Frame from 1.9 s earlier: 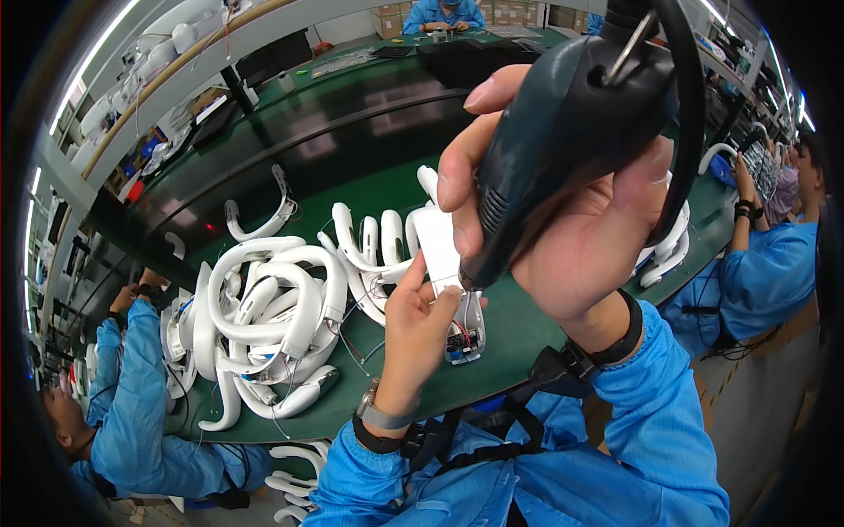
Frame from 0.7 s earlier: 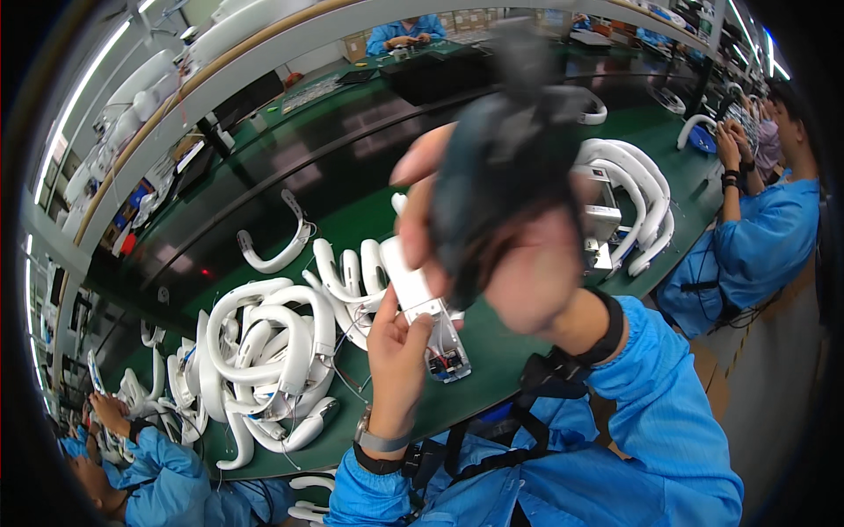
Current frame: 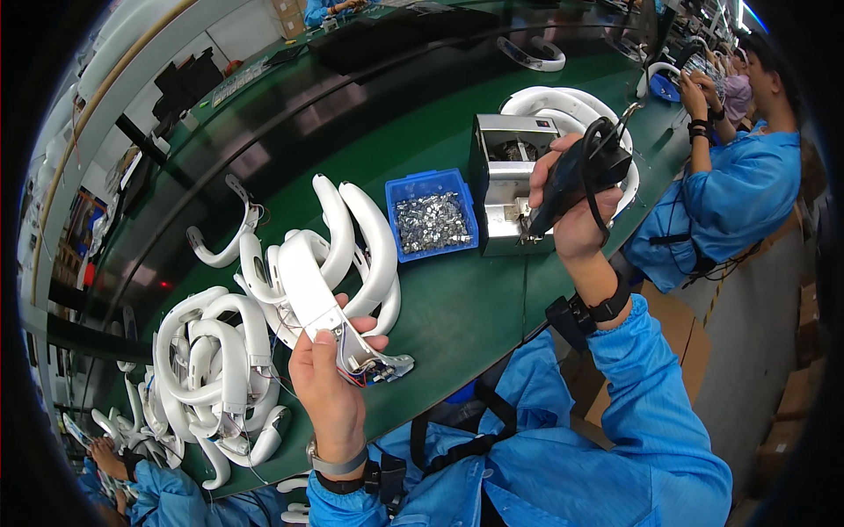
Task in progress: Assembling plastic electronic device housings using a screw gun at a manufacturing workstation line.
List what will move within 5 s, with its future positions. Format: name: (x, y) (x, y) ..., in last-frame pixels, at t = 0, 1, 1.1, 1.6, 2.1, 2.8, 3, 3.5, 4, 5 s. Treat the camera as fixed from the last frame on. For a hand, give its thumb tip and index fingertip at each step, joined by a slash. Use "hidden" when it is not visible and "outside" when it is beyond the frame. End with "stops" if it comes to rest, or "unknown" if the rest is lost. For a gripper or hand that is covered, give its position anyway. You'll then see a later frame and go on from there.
black electric screw gun: (578, 178) (123, 373) (119, 374) (129, 348) (132, 379) (78, 423) hidden (79, 386) (92, 379) hidden
white U-shaped device housing: (314, 296) (331, 282) (329, 281) (327, 284) (317, 293) (309, 291) (313, 290) (317, 288) (317, 286) (310, 280)
left hand: (321, 325)/(339, 299) (370, 327)/(371, 300) (370, 326)/(371, 299) (367, 333)/(341, 288) (378, 338)/(372, 331) (383, 337)/(376, 328) (384, 335)/(378, 327) (374, 339)/(285, 282) (370, 336)/(303, 279) (373, 331)/(293, 277)
right hand: (622, 194)/(551, 141) (612, 61)/(197, 125) (560, 88)/(204, 136) (583, 85)/(199, 117) unknown

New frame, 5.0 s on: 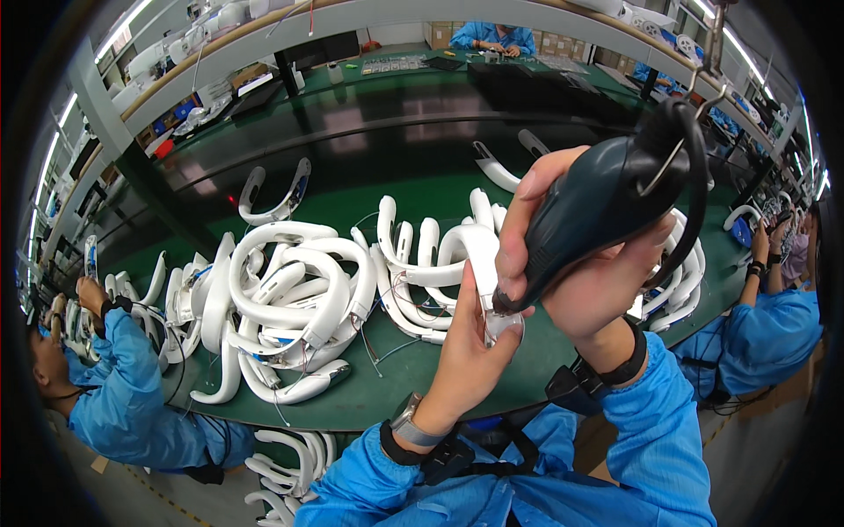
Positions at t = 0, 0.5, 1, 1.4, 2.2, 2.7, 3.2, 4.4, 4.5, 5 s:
black electric screw gun: (587, 211) (659, 182) (637, 147) stops
white U-shaped device housing: (483, 263) (449, 279) (499, 374) (436, 290) (456, 257) (457, 269) (447, 284) (458, 268) (457, 268) (497, 151)
left hand: (514, 325)/(466, 254) (433, 344)/(440, 296) (431, 405)/(453, 349) (318, 272)/(334, 244) (392, 229)/(388, 207) (399, 228)/(398, 205) (388, 232)/(355, 202) (407, 210)/(433, 200) (406, 203)/(431, 194) (383, 348)/(396, 342)
right hand: (695, 216)/(517, 187) (646, 220)/(672, 179) (522, 409)/(508, 361) (442, 324)/(454, 280) (453, 265)/(463, 249) (447, 289)/(466, 264) (433, 308)/(454, 282) (446, 293)/(457, 259) (446, 285)/(456, 253) (509, 158)/(510, 145)

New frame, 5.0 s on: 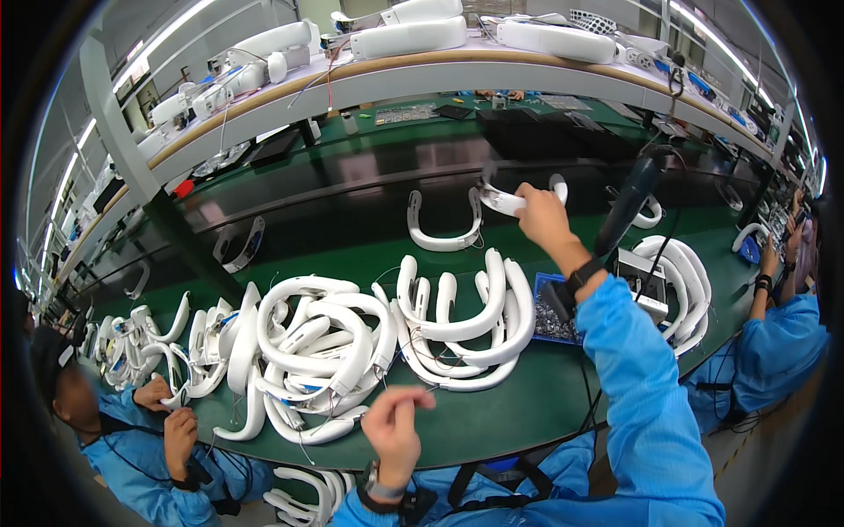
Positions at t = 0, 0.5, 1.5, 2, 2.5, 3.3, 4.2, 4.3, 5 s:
white U-shaped device housing: (512, 204) (585, 224) stops
white U-shaped device housing: (444, 244) (454, 239) (519, 286) (489, 319) (495, 321) (494, 321) stops
small metal clip: hidden hidden hidden hidden hidden (555, 316) (490, 353) (491, 353) (492, 361)
left hand: (407, 394)/(419, 389) (420, 432)/(431, 432) (459, 352)/(470, 334) (482, 329)/(462, 288) (488, 345)/(474, 308) (480, 349)/(479, 319) (484, 357)/(472, 321) (484, 357)/(471, 321) (483, 355)/(467, 316)
right hand: (522, 212)/(523, 200) (484, 245)/(483, 232) (528, 291)/(524, 309) (535, 310)/(535, 312) (553, 323)/(555, 318) (559, 318)/(560, 316) (516, 359)/(514, 350) (515, 360)/(515, 351) (514, 372)/(513, 360)

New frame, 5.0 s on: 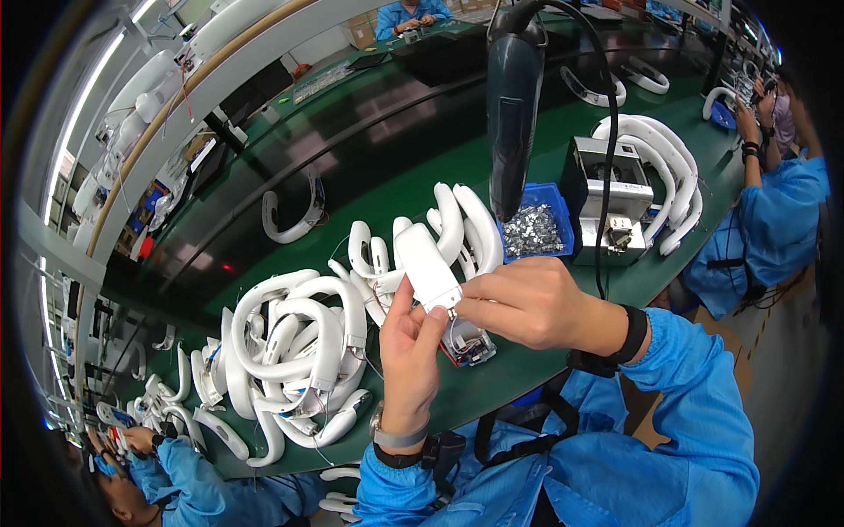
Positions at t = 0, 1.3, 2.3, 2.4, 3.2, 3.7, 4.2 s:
black electric screw gun: (512, 119) (645, 147) (656, 177) (656, 176) (484, 161) (459, 178) (526, 150)
white U-shaped device housing: (427, 267) (420, 268) (432, 264) (434, 263) (441, 271) (455, 297) (444, 276)
left hand: (442, 307)/(416, 267) (435, 307)/(413, 266) (445, 301)/(424, 261) (448, 300)/(426, 261) (460, 299)/(434, 252) (461, 300)/(436, 253) (457, 301)/(441, 262)
right hand: (483, 317)/(474, 304) (617, 136)/(618, 114) (629, 173)/(631, 137) (687, 162)/(626, 126) (492, 120)/(381, 161) (453, 187)/(385, 200) (665, 155)/(442, 152)

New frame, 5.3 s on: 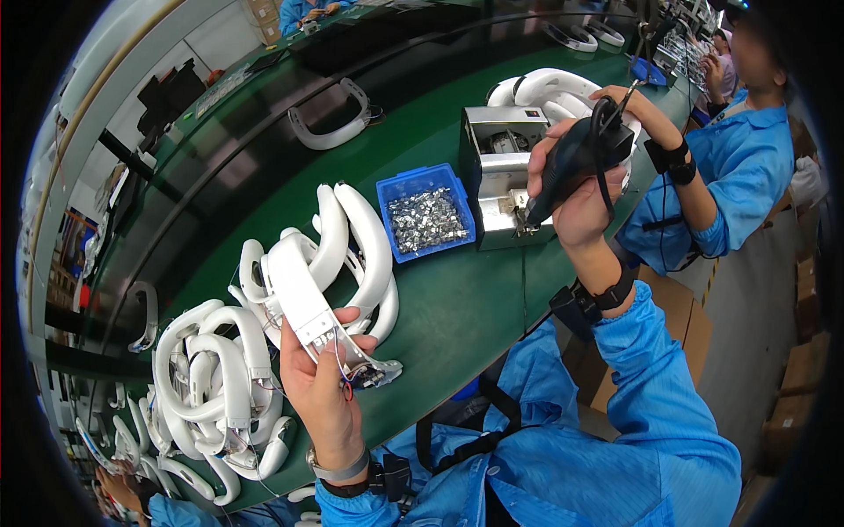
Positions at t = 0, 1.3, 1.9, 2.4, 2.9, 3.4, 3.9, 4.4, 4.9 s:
black electric screw gun: (574, 161) (243, 211) (151, 279) (318, 85) (37, 267) stops
white U-shaped device housing: (301, 292) (306, 288) (305, 291) (281, 292) (348, 422) (403, 461) (262, 418) (297, 395) (305, 394)
left hand: (333, 338)/(308, 296) (356, 344)/(343, 298) (362, 339)/(343, 298) (284, 335)/(311, 297) (247, 429)/(325, 396) (277, 474)/(259, 466) (156, 415)/(166, 389) (191, 364)/(175, 363) (209, 357)/(191, 349)
right hand: (632, 172)/(548, 131) outside/(150, 173) (172, 110)/(150, 271) outside/(288, 18) (382, 463)/(317, 394) (431, 490)/(397, 422) (285, 417)/(257, 404) (315, 399)/(289, 386) (319, 394)/(294, 378)

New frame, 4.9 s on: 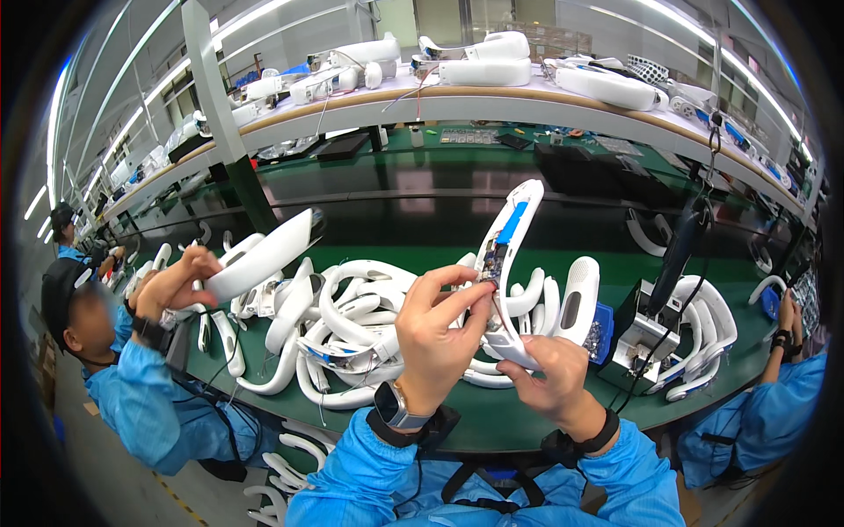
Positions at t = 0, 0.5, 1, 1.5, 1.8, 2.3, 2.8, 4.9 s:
white U-shaped device housing: (517, 353) (515, 364) (519, 368) (523, 368) (528, 356) (524, 357) (511, 342) (606, 271)
left hand: (480, 298)/(483, 285) (482, 296)/(500, 292) (489, 304)/(514, 291) (497, 306)/(520, 293) (501, 296)/(523, 286) (500, 292)/(520, 282) (479, 284)/(499, 280) unknown
right hand: (501, 366)/(526, 340) (492, 379)/(520, 351) (494, 384)/(528, 358) (498, 383)/(533, 357) (505, 369)/(536, 344) (502, 372)/(529, 343) (498, 356)/(511, 328) (589, 421)/(583, 408)

